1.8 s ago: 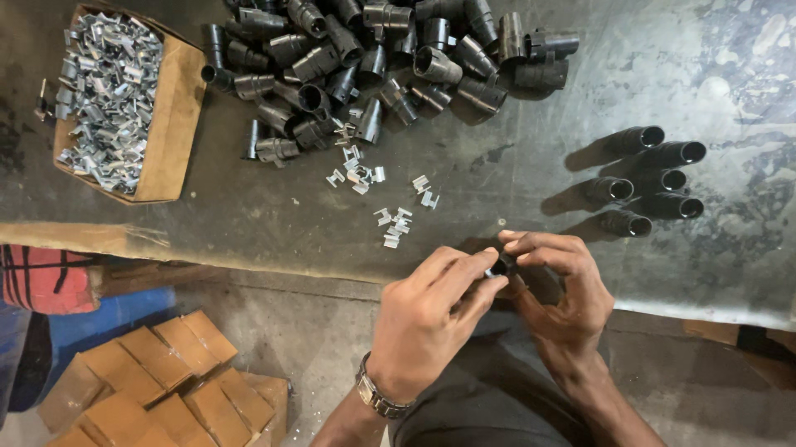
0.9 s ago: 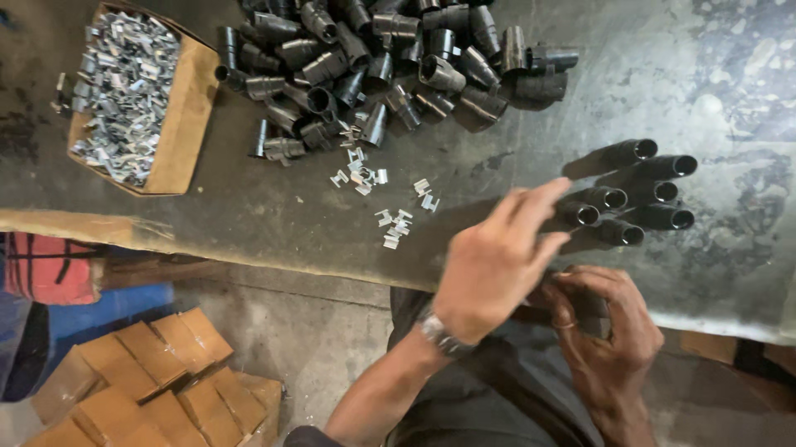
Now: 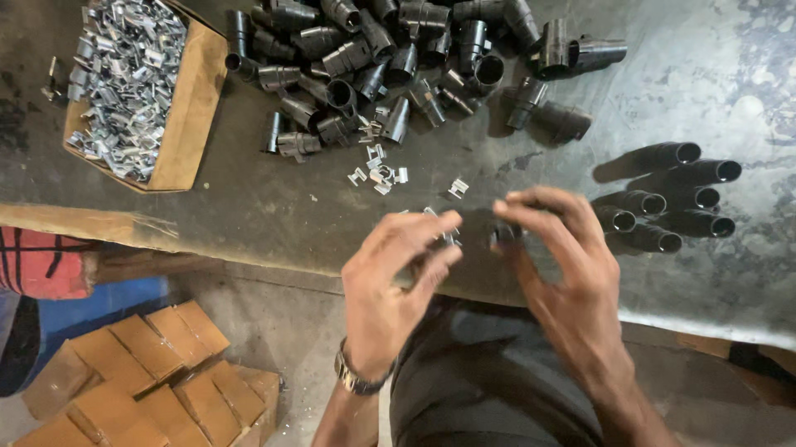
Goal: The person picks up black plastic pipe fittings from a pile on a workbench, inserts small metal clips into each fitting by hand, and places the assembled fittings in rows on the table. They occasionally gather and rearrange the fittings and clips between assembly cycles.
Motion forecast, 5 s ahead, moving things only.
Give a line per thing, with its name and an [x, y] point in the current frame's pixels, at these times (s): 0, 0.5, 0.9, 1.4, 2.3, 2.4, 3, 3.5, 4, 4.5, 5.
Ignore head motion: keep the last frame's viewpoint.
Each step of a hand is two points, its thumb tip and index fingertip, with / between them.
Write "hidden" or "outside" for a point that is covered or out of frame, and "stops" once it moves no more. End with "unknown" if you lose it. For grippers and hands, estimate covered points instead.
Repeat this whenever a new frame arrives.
black plastic pipe fitting: [507, 233] [513, 266] [501, 274] [592, 241] stops
black plastic pipe fitting: [562, 122] [562, 122] [562, 122] [562, 122] [599, 323] [545, 305] [502, 285] [499, 286] [500, 291] [512, 288] [585, 256]
small silver metal clip: [448, 236] [497, 272] [498, 277] hidden hidden hidden hidden hidden hidden hidden hidden
small silver metal clip: [458, 189] [458, 189] [458, 189] [458, 189] [466, 232] [461, 241] [484, 289] [483, 289] [488, 292] hidden hidden
left hand: [455, 251]/[451, 214] [501, 287]/[491, 260] [519, 299]/[503, 245] [584, 256]/[580, 221] [474, 245]/[465, 209] [473, 254]/[454, 221] [486, 299]/[483, 273] [482, 297]/[489, 271] [494, 303]/[485, 279] [513, 305]/[495, 261] [557, 259]/[558, 224]
right hand: [508, 250]/[505, 206] [506, 279]/[517, 241] [512, 287]/[519, 249] [604, 296]/[638, 293] [558, 311]/[575, 274] [528, 326]/[509, 282] [489, 297]/[502, 257] [494, 295]/[503, 261] [501, 293]/[515, 268] [496, 293]/[525, 269] [593, 294]/[764, 249]

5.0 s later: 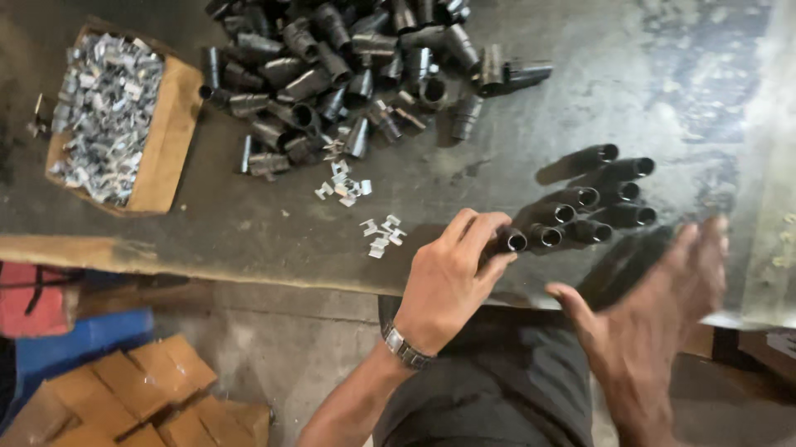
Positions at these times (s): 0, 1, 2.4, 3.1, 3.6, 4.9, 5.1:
black plastic pipe fitting: [597, 155] outside hidden hidden hidden hidden hidden
black plastic pipe fitting: [632, 169] outside hidden hidden hidden hidden hidden
black plastic pipe fitting: [619, 192] [722, 34] hidden hidden hidden hidden hidden
black plastic pipe fitting: [578, 199] [700, 13] hidden hidden hidden hidden hidden
black plastic pipe fitting: [633, 216] [749, 10] hidden hidden hidden hidden hidden
black plastic pipe fitting: [591, 232] [694, 53] hidden hidden hidden hidden hidden
black plastic pipe fitting: [553, 215] [673, 33] hidden hidden hidden hidden hidden
black plastic pipe fitting: [529, 72] [529, 72] [529, 72] [529, 72] [540, 166] [502, 259] [503, 260]
small silver metal clip: hidden hidden hidden hidden [426, 221] [444, 268] [459, 264]
left hand: [507, 256]/[504, 223] [616, 40]/[609, 40] outside [387, 228]/[381, 190] [439, 228]/[424, 213] [464, 272]/[446, 260] [477, 271]/[466, 258]
right hand: [547, 289]/[687, 235] [626, 70]/outside outside [571, 138]/[572, 71] [532, 189]/[545, 146] [495, 274]/[506, 239] [499, 274]/[509, 239]

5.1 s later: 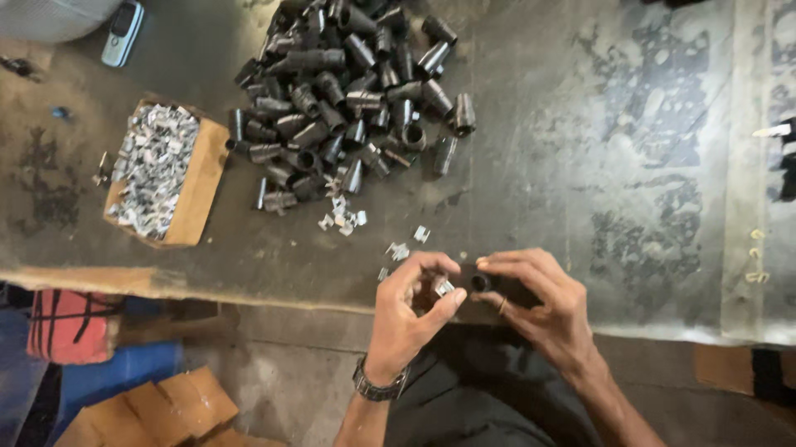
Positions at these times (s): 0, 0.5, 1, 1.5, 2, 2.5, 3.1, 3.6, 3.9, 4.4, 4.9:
black plastic pipe fitting: [484, 282] [479, 282] [474, 283] [561, 247] [598, 191] stops
black plastic pipe fitting: [445, 155] [445, 155] [445, 155] [445, 155] [445, 155] [460, 274] [458, 303] [461, 304] [480, 295] [584, 237] [584, 237]
small silver metal clip: [422, 233] [422, 233] [422, 233] [422, 233] [414, 245] [416, 292] [443, 307] [447, 308] hidden hidden hidden
small silver metal clip: hidden hidden hidden hidden hidden [401, 255] [401, 255] [401, 255] [401, 255] [399, 252] [381, 266]
left hand: [461, 293]/[450, 281] [455, 292]/[454, 267] [464, 301]/[457, 280] [453, 275]/[424, 236] [419, 249]/[414, 239] [419, 307]/[412, 284] [451, 315]/[439, 296] [456, 318]/[445, 301] [468, 321]/[444, 270] [407, 258]/[390, 238] [392, 271]/[379, 251]
right hand: [482, 296]/[488, 262] [482, 296]/[483, 264] [485, 296]/[480, 267] [527, 255]/[540, 228] [487, 203]/[461, 171] [460, 287]/[464, 257] [464, 306]/[470, 288] [467, 313]/[475, 290] [475, 302]/[495, 280] [572, 246]/[635, 229] [422, 165]/[407, 131]

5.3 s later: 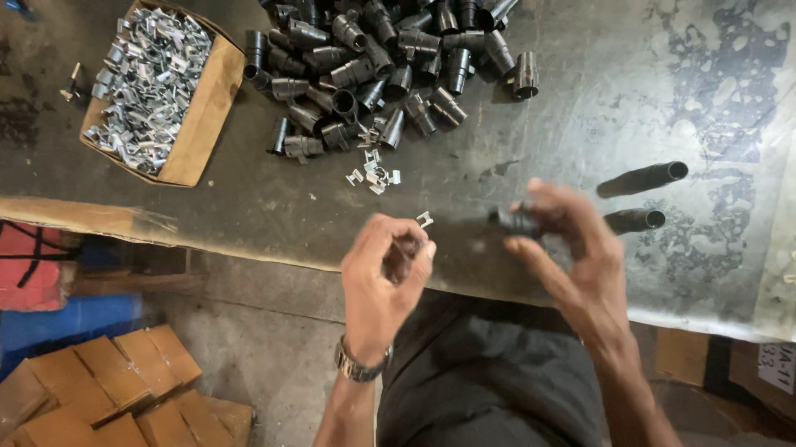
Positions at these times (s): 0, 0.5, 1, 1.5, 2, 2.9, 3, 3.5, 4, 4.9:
black plastic pipe fitting: [516, 222] [507, 262] [501, 262] [552, 218] [613, 185] stops
black plastic pipe fitting: [525, 75] [525, 75] [525, 75] [525, 75] [525, 75] [534, 278] [517, 271] [498, 271] [493, 273] [583, 200]
small silver metal clip: [410, 246] [489, 267] [496, 265] hidden hidden hidden hidden hidden hidden hidden
small silver metal clip: [424, 220] [424, 220] [424, 220] [424, 220] [426, 222] [457, 252] [465, 261] [482, 272] [485, 275] hidden
left hand: [432, 246]/[422, 238] [490, 279]/[484, 255] [508, 282]/[495, 242] [565, 226]/[557, 202] [430, 231]/[421, 203] [463, 266]/[452, 242] [467, 272]/[462, 250] [488, 285]/[475, 260] [495, 286]/[480, 264] [580, 219]/[567, 176]
right hand: [513, 245]/[534, 189] [506, 278]/[516, 247] [507, 272]/[526, 250] [577, 269]/[637, 260] [483, 196]/[492, 144] [494, 265]/[526, 253] [503, 285]/[519, 254] [490, 289]/[496, 253] [492, 289]/[497, 253] [565, 285]/[603, 273]

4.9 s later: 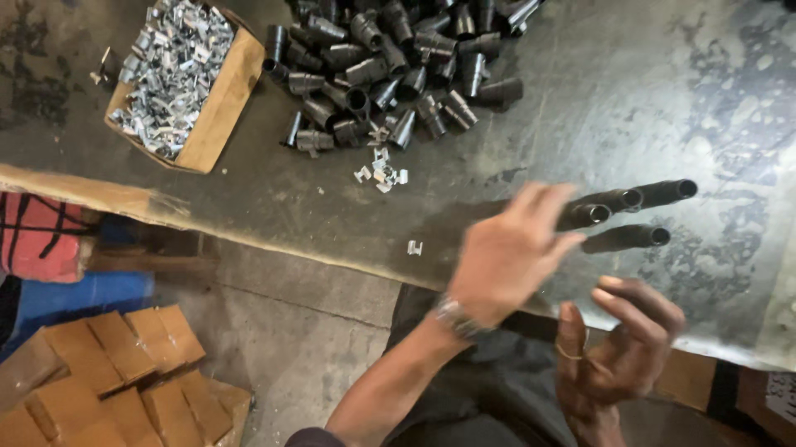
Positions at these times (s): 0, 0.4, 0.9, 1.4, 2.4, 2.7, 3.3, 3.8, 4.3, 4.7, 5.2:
black plastic pipe fitting: [473, 75] [476, 84] [477, 190] [497, 259] [473, 264] [469, 261] [472, 265] [560, 204] stops
black plastic pipe fitting: [501, 93] [501, 93] [501, 93] [501, 93] [501, 93] [501, 93] [501, 93] [501, 93] [462, 190] [470, 256] [481, 264]
small silver metal clip: [414, 247] [413, 248] [430, 249] [445, 250] [444, 260] [455, 261] hidden hidden hidden hidden hidden
small silver metal clip: hidden hidden hidden hidden hidden hidden hidden hidden [404, 201] [441, 258] [438, 263]
left hand: [581, 232]/[570, 188] [427, 248]/[415, 238] [421, 238]/[408, 223] [442, 258]/[439, 239] [453, 264]/[450, 261] [458, 265]/[450, 256] [483, 278]/[472, 246] [473, 205]/[466, 180] [412, 211]/[404, 193] [431, 248]/[442, 241] [439, 255]/[442, 249]
right hand: [560, 297]/[599, 288] [441, 135]/[457, 84] [449, 207]/[472, 176] [476, 269]/[491, 243] [473, 264]/[472, 241] [478, 269]/[480, 243] [482, 286]/[497, 241] [504, 277]/[519, 246] [468, 218]/[472, 174] [471, 277]/[475, 250] [480, 286]/[482, 258]

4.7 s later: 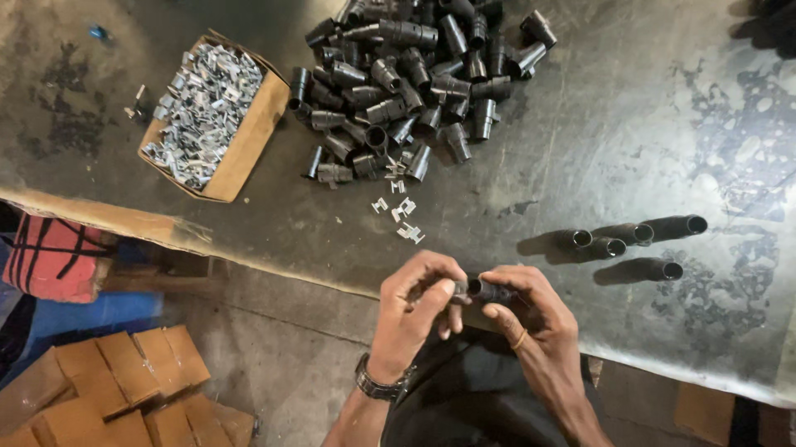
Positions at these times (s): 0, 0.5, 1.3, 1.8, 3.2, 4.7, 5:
black plastic pipe fitting: [489, 291] [497, 300] [494, 297] [551, 223] stops
black plastic pipe fitting: [418, 163] [418, 163] [418, 163] [418, 163] [466, 256] [536, 325] [572, 269]
small silver metal clip: [458, 291] [455, 295] [484, 297] hidden hidden hidden hidden
small silver metal clip: hidden hidden hidden hidden [408, 280] [529, 326] hidden
left hand: [448, 280]/[458, 273] [456, 287]/[459, 281] [492, 321]/[486, 278] [558, 243]/[552, 202] [419, 279]/[408, 269] [541, 342]/[536, 311] [555, 286]/[544, 257]
right hand: [487, 309]/[490, 282] [496, 317]/[497, 290] [495, 312]/[499, 285] [509, 328]/[532, 310] [470, 274]/[478, 242] [539, 343]/[565, 311] [578, 339]/[614, 332]

